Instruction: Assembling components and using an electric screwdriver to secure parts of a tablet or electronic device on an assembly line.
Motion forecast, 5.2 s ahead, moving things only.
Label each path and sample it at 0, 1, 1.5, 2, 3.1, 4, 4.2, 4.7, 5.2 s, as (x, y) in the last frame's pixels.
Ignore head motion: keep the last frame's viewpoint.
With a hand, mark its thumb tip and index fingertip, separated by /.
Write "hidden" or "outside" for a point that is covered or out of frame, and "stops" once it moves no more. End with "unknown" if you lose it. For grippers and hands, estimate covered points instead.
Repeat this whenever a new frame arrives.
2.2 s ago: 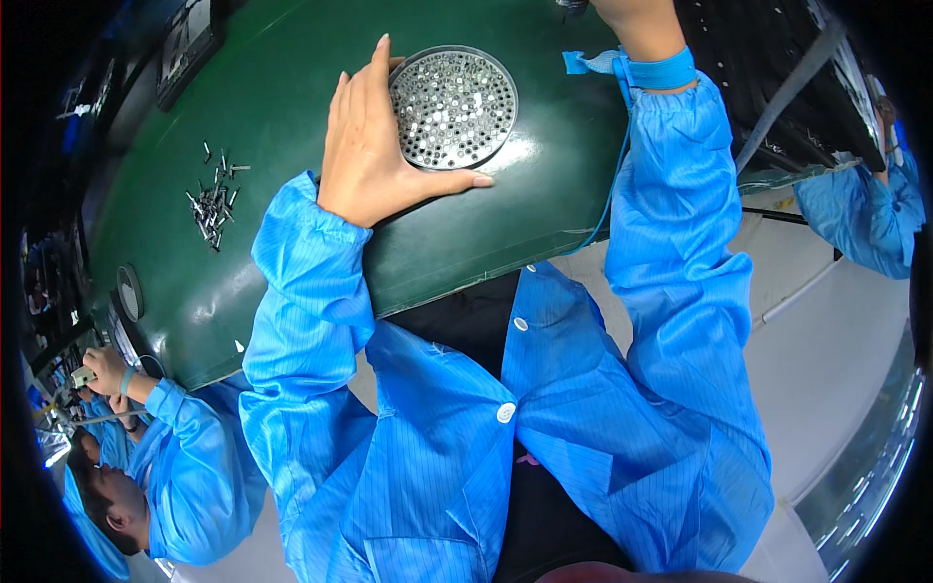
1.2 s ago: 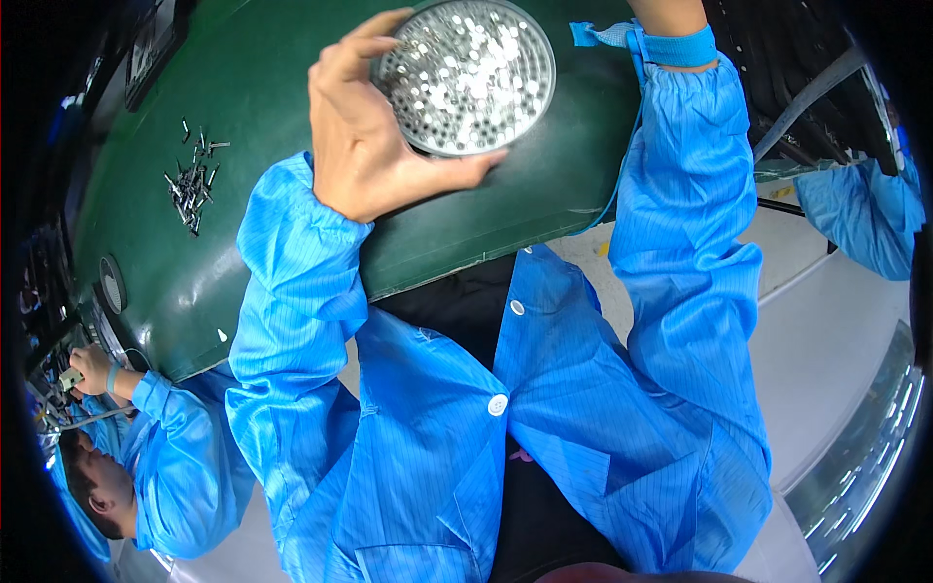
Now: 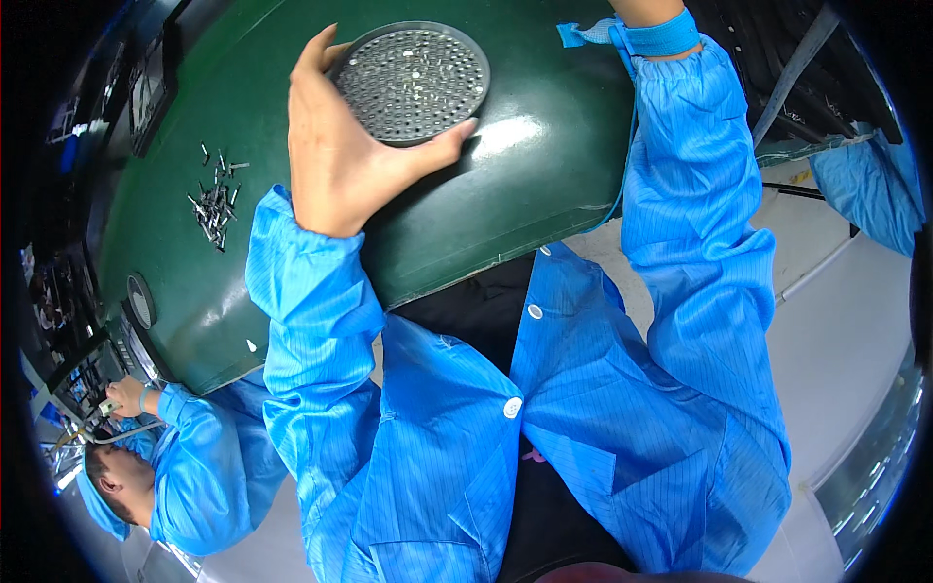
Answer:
round perforated metal screw tray: (413, 83) (404, 78) (433, 82) (442, 79) (451, 79) (477, 45) stops
pale green electric screwdriver: hidden outside outside outside hidden outside outside outside (431, 6)
left hand: (456, 127)/(322, 27) (463, 125)/(312, 36) (471, 142)/(350, 37) (475, 148)/(370, 47) (439, 149)/(412, 80) (441, 109)/(375, 20) (327, 104)/(318, 99) (331, 101)/(325, 99) (337, 107)/(331, 102)

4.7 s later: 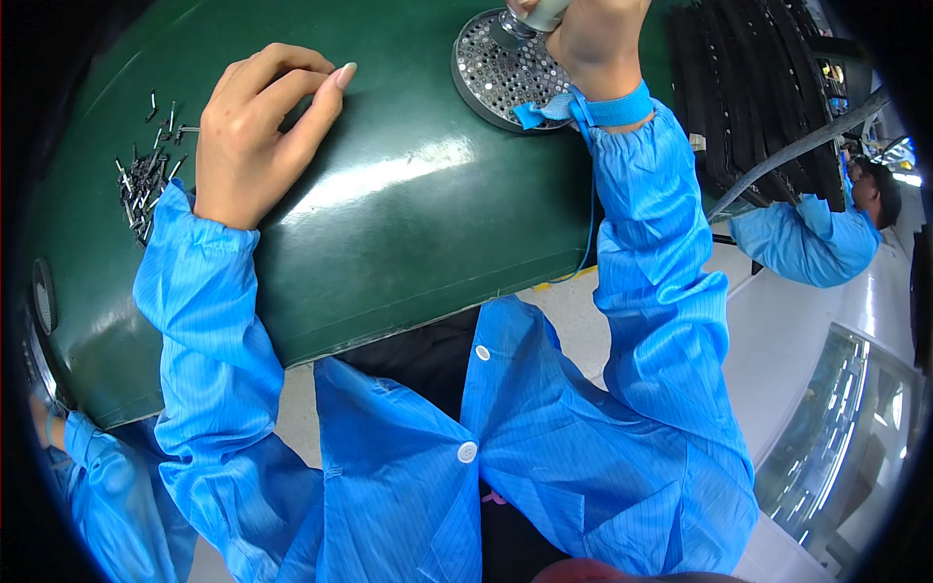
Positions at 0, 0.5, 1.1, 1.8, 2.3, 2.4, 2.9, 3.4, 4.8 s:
pale green electric screwdriver: (539, 12) (517, 20) (507, 27) (515, 15) outside outside outside outside outside
open black tablet frame with silver panel: hidden hidden hidden hidden hidden hidden hidden outside (382, 226)
left hand: (332, 81)/(325, 76) (336, 90)/(331, 81) (343, 93)/(331, 83) (341, 92)/(331, 87) (327, 95)/(324, 85) (329, 98)/(328, 82) (333, 47)/(330, 36) outside (171, 173)/(156, 162)

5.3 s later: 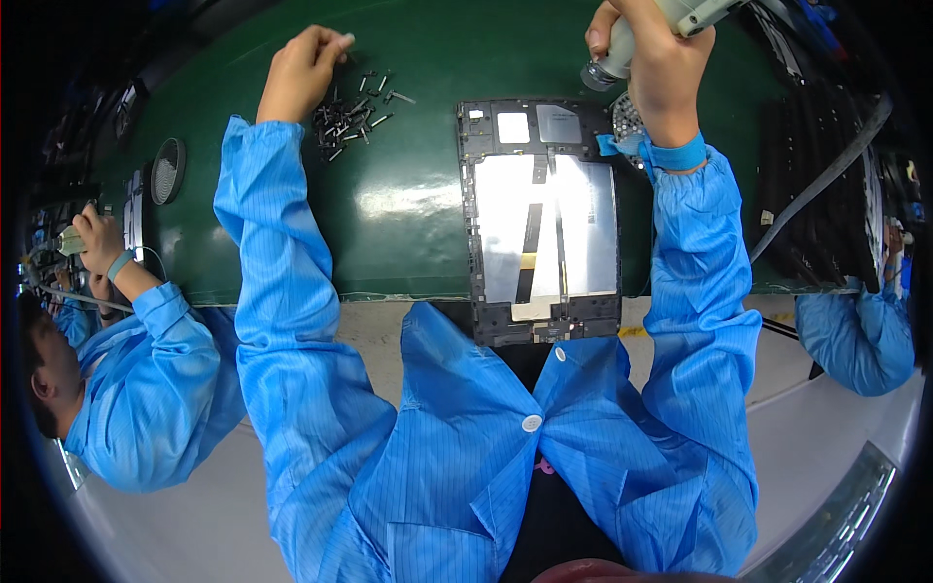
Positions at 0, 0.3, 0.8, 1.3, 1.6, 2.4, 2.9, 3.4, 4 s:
pale green electric screwdriver: (659, 20) (609, 27) (579, 53) (498, 72) (485, 97) hidden hidden (492, 112) (517, 63)
open black tablet frame with silver panel: (541, 222) (544, 226) (541, 227) (550, 236) (559, 235) (560, 239) (557, 243) (553, 240) (541, 228)
left hand: (348, 39)/(340, 43) (453, 82)/(463, 82) (459, 100)/(459, 86) (470, 111)/(480, 104) (466, 111)/(473, 103) (477, 110)/(483, 111) (473, 115)/(479, 115) (464, 114)/(472, 106) (497, 120)/(485, 87)
right hand: outside outside outside outside/(448, 13) (453, 1)/(440, 24) (455, 11)/(442, 35) (435, 8)/(435, 43) outside outside

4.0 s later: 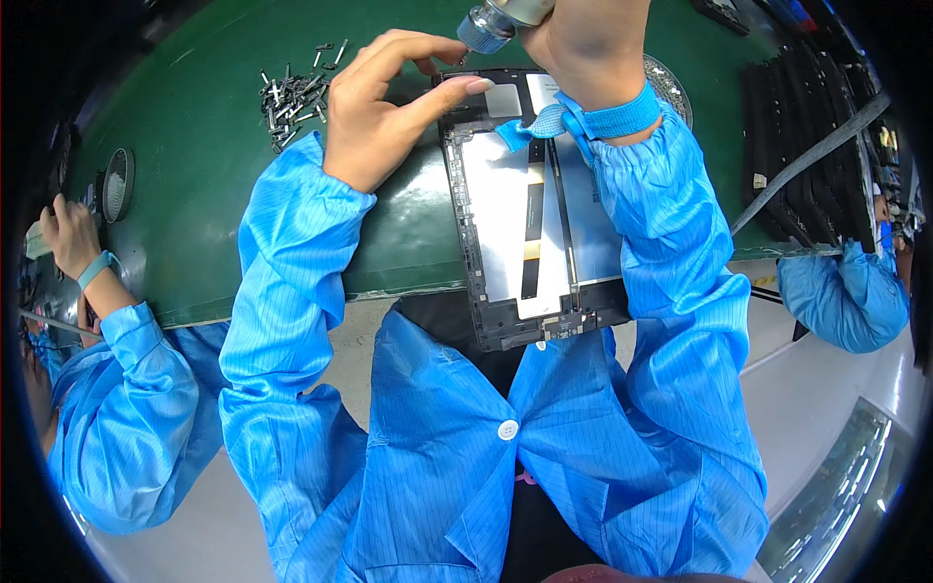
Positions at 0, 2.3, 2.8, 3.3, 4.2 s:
pale green electric screwdriver: (510, 13) (501, 27) (499, 26) (492, 27) hidden
left hand: (474, 88)/(459, 50) (449, 91)/(447, 65) (458, 89)/(451, 73) (413, 53)/(416, 32) (424, 68)/(431, 69)

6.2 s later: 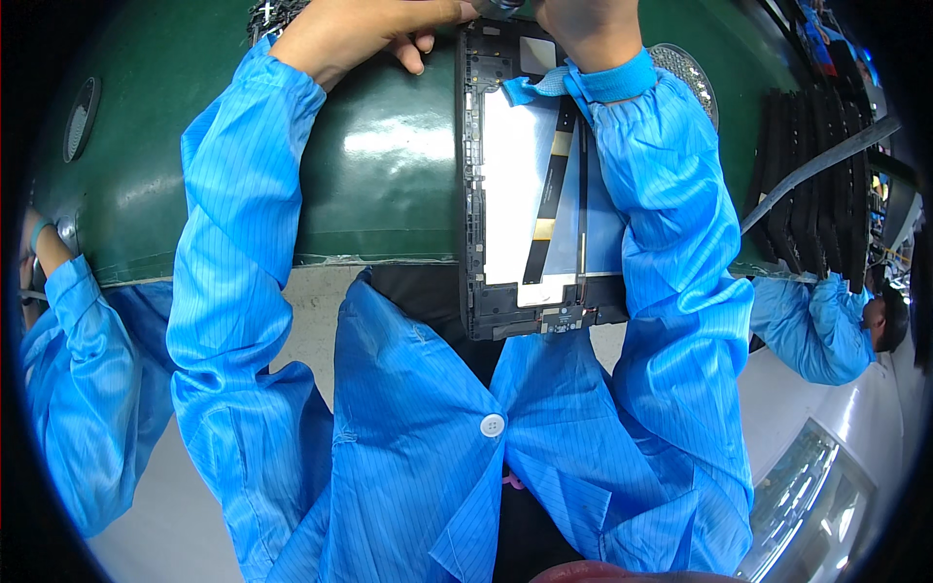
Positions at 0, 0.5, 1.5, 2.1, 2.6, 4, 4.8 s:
left hand: (457, 12)/(461, 19) (455, 12)/(459, 21) outside (462, 16)/(459, 21) (445, 17)/(438, 17) outside unknown

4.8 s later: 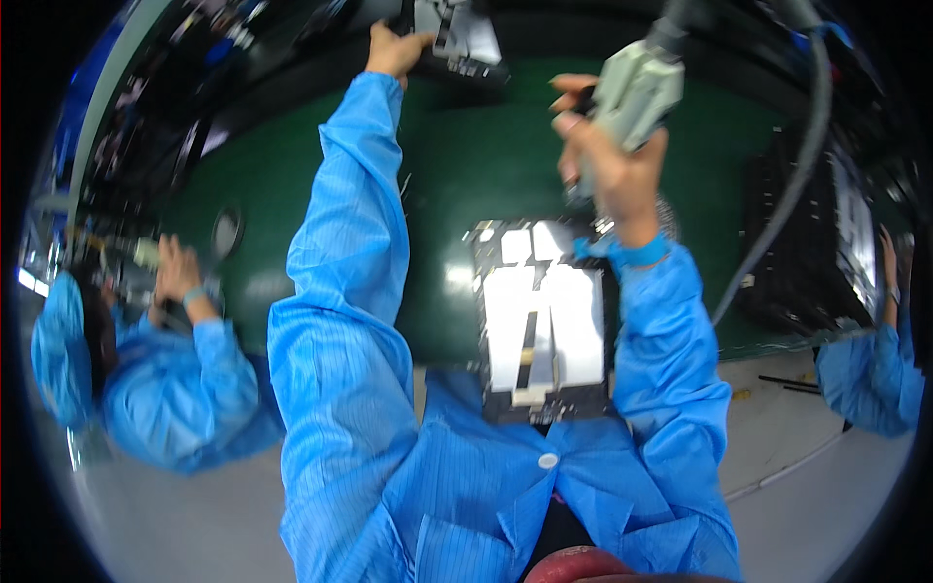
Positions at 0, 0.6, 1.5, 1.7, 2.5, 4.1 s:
pale green electric screwdriver: (630, 102) (623, 103) (566, 211) (553, 225) (542, 238) (542, 238)
open black tablet frame with silver panel: (458, 36) (298, 293) (311, 291) stops
left hand: (435, 33)/(399, 29) (269, 332)/(260, 312) (536, 243)/(532, 208) (536, 238)/(534, 212) (497, 230)/(523, 230) (424, 196)/(478, 187)
right hand: (563, 116)/(558, 87) (563, 114)/(551, 82) (559, 122)/(540, 88) (552, 123)/(530, 92) (588, 108)/(536, 93) (560, 117)/(528, 99)

